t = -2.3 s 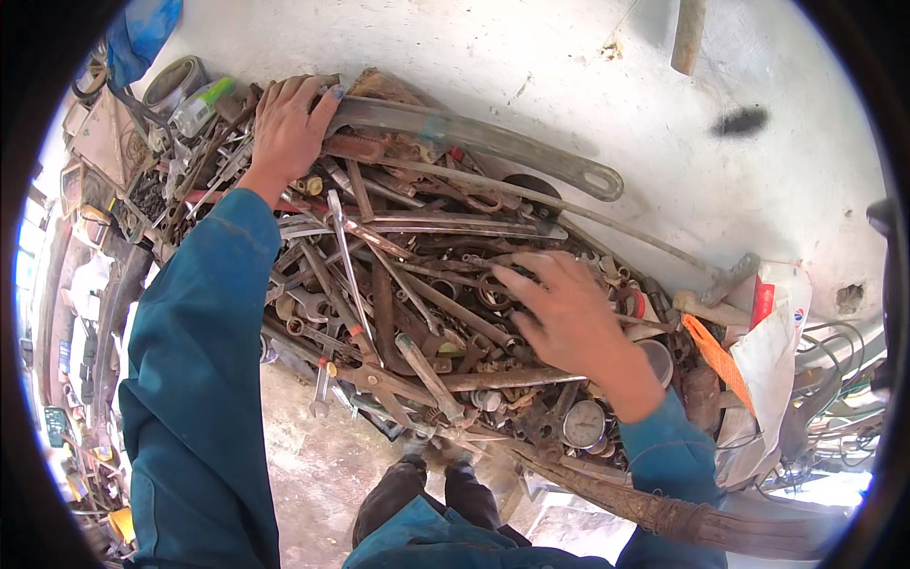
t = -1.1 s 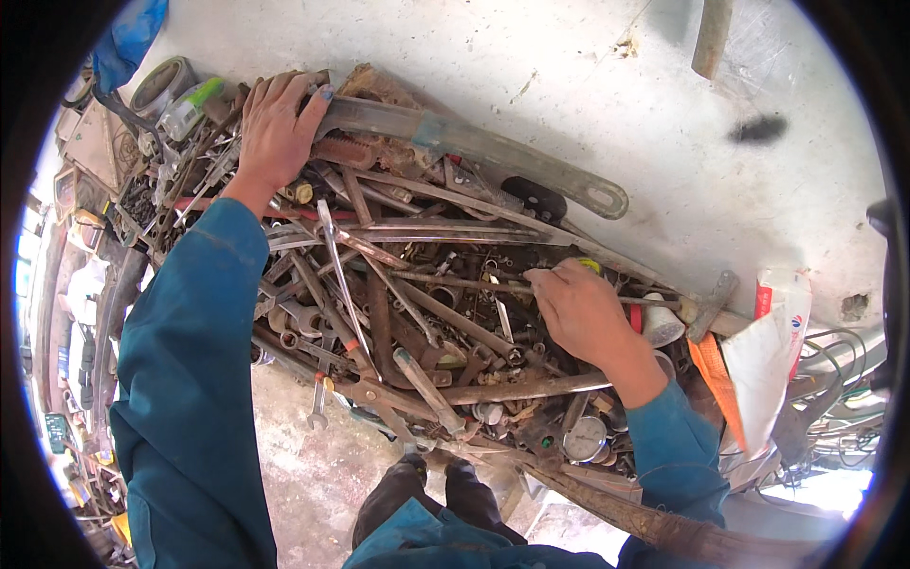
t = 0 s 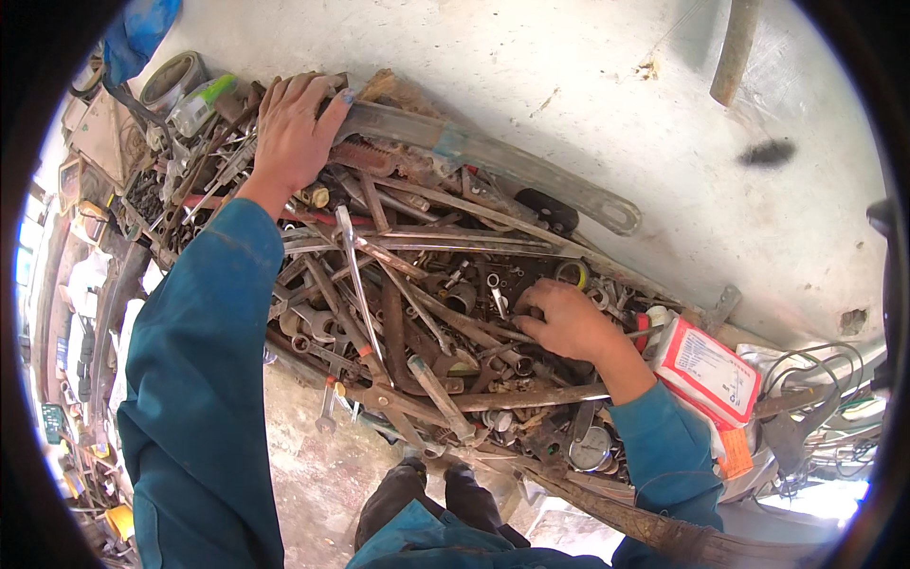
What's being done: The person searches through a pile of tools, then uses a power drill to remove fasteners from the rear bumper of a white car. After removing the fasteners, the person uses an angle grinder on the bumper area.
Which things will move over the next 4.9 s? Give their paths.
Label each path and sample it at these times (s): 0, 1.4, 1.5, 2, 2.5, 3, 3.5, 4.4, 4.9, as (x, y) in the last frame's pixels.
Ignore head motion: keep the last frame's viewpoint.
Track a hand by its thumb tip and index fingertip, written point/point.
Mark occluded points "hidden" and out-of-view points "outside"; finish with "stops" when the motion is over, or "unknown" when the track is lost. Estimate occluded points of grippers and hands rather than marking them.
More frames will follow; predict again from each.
long red-handled screwdriver: hidden hidden hidden (528, 307) (528, 307) (529, 274) (531, 299) stops
right hand: (520, 322)/(523, 310) (515, 358)/(525, 321) (513, 353)/(523, 317) (585, 276)/(598, 266) (558, 357)/(537, 327) (557, 318)/(555, 303) (570, 344)/(563, 337) (619, 358)/(623, 350) (587, 336)/(585, 328)

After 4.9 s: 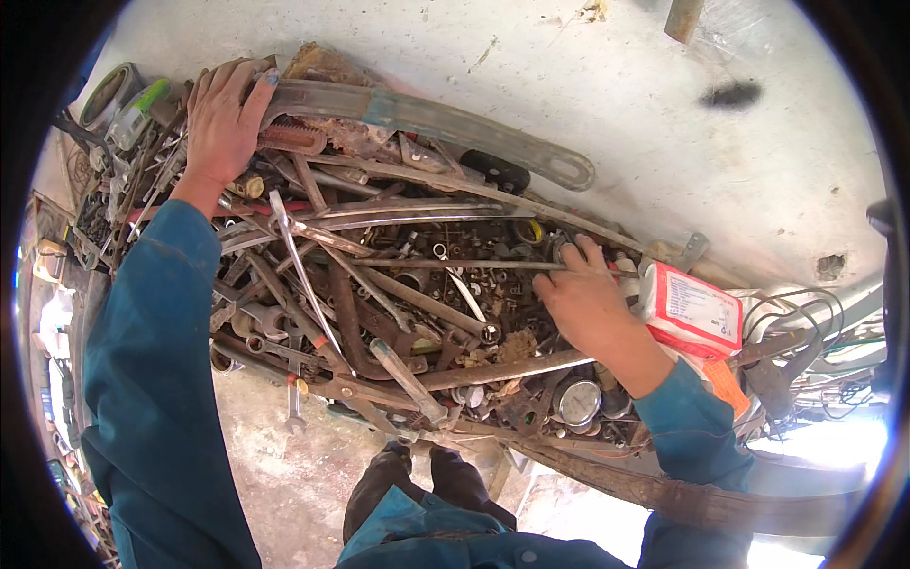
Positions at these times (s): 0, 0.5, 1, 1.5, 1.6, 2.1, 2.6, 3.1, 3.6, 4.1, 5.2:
long red-handled screwdriver: (491, 265) (491, 265) (491, 265) (491, 265) (491, 265) (491, 265) (554, 293) (569, 298) (569, 298) hidden hidden
thin metal driver bit: hidden hidden hidden (568, 292) (599, 300) (597, 375) (591, 429) (585, 471) (570, 497) (569, 537) hidden
left hand: (266, 79)/(261, 63) (268, 80)/(261, 62) (264, 81)/(258, 65) (261, 80)/(254, 64) (265, 79)/(257, 64) (452, 233)/(483, 195) (498, 317)/(503, 282) (518, 293)/(516, 250) (486, 307)/(486, 269) (518, 555)/(524, 546) (569, 524)/(564, 521)
right hand: (554, 296)/(550, 288) (561, 315)/(543, 311) (532, 316)/(525, 314) (586, 289)/(593, 279) (595, 308)/(603, 297) (676, 403)/(676, 400) (621, 460)/(621, 448) (596, 465)/(596, 459) (580, 487)/(581, 484) (586, 527)/(575, 521) outside

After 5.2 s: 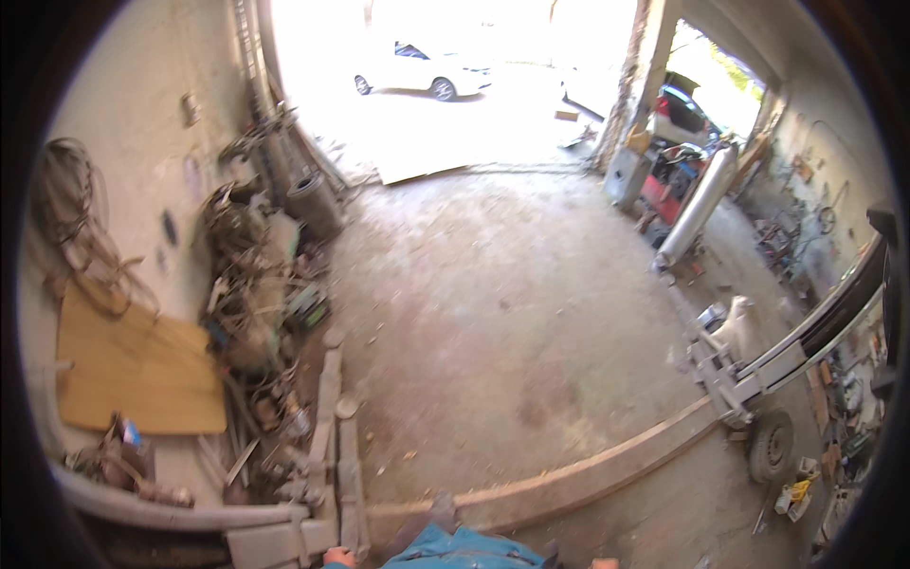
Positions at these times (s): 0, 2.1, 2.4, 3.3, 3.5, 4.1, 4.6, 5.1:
left hand: (348, 552)/(349, 555) (460, 157)/(458, 159) (464, 122)/(464, 123) (489, 112)/(487, 114) (494, 103)/(493, 105) (514, 98)/(514, 100) (538, 97)/(538, 98) (564, 97)/(564, 97)
right hand: outside/(586, 568) (556, 161)/(555, 165) (540, 164)/(540, 169) (556, 127)/(555, 130) (549, 127)/(548, 130) (569, 119)/(568, 121) (572, 122)/(571, 123) (580, 124)/(579, 125)

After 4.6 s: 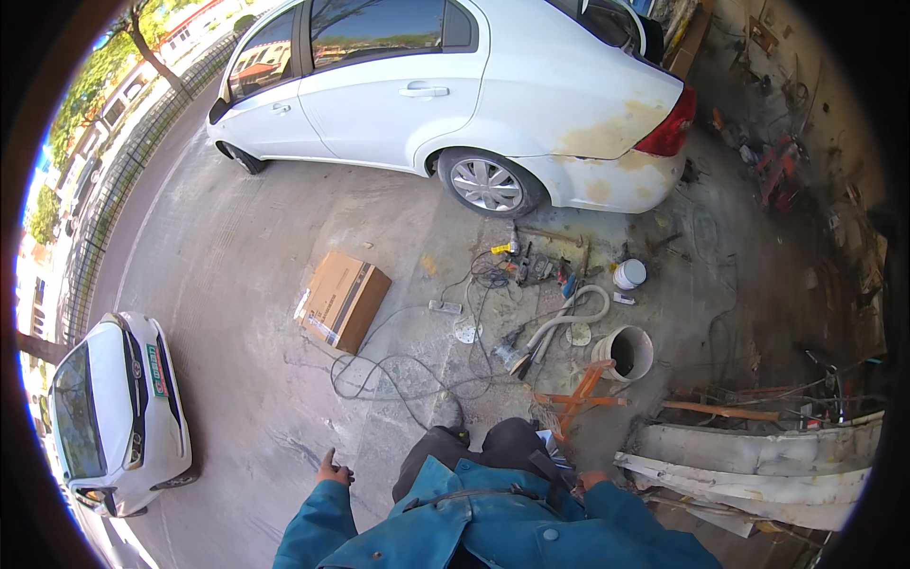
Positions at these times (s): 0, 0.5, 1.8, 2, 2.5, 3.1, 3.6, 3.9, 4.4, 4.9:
teal cordless drill: hidden hidden hidden hidden (610, 231) (610, 231) (610, 231) (610, 231) (610, 231) (628, 221)
thin metal driver bit: (561, 446) (539, 377) (498, 311) (484, 348) hidden hidden hidden hidden hidden hidden
left hand: (344, 468)/(335, 450) (353, 312)/(351, 312) (482, 219)/(482, 222) (499, 229)/(499, 232) (531, 204)/(537, 202) (523, 150)/(531, 148) (525, 150)/(528, 145) (518, 149)/(520, 143) (517, 147)/(513, 142) (522, 152)/(522, 147)
right hand: (579, 469)/(576, 474) (548, 384)/(543, 387) (504, 315)/(501, 318) (496, 352)/(494, 355) (547, 312)/(546, 313) (539, 317)/(536, 320) (592, 270)/(592, 272) (613, 260)/(618, 260) (616, 262)/(625, 261) (628, 229)/(633, 232)

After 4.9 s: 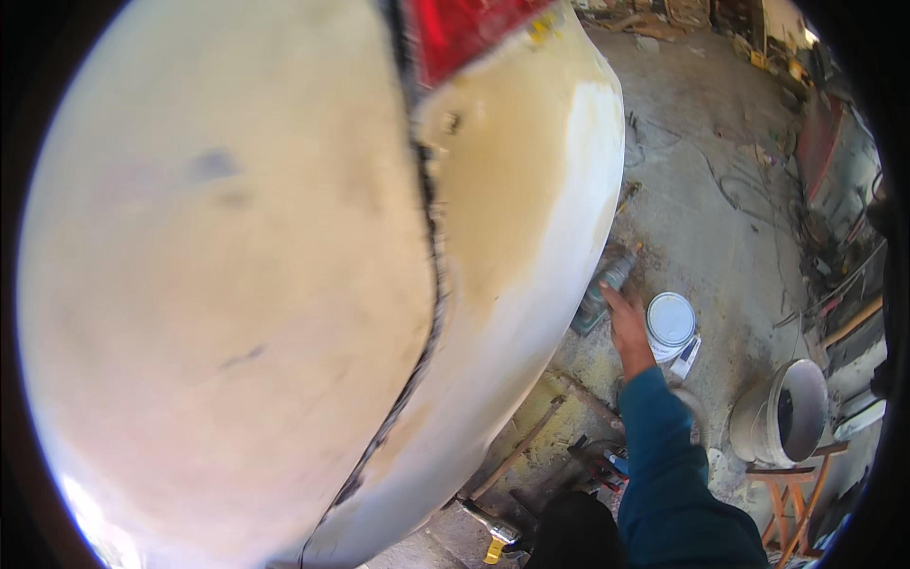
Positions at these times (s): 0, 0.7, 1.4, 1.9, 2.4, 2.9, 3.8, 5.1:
teal cordless drill: (606, 289) outside outside outside outside outside outside outside
left hand: outside/(266, 566) (400, 568)/(408, 560) outside outside/(353, 564) outside/(359, 561) outside/(355, 563) outside/(359, 567) (341, 557)/(350, 546)
right hand: (601, 286)/(606, 275) outside/(479, 564) outside outside outside outside outside (426, 548)/(424, 567)

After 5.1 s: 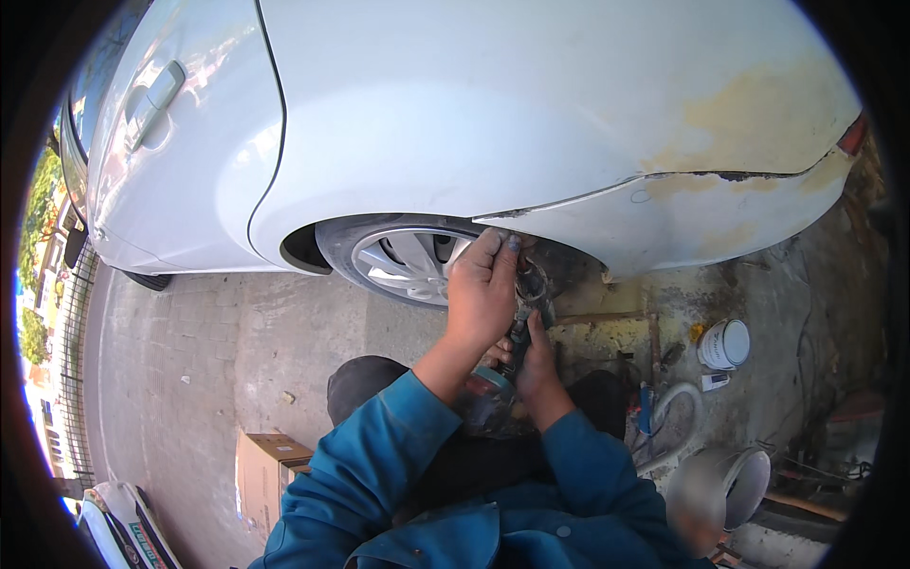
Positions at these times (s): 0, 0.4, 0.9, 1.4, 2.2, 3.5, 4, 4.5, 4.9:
teal cordless drill: (512, 349) (513, 347) (503, 355) (510, 332) (504, 330) (504, 337) stops
left hand: (511, 241)/(521, 242) (512, 240)/(518, 242) (512, 232)/(519, 247) (504, 224)/(506, 221) (500, 230)/(503, 223) (498, 235)/(501, 224) (497, 234)/(499, 227) (492, 230)/(497, 215) (490, 228)/(494, 212)
right hand: (537, 308)/(507, 327) (542, 284)/(504, 302) (532, 279)/(502, 298) (529, 284)/(500, 306) (503, 296)/(495, 308) stops

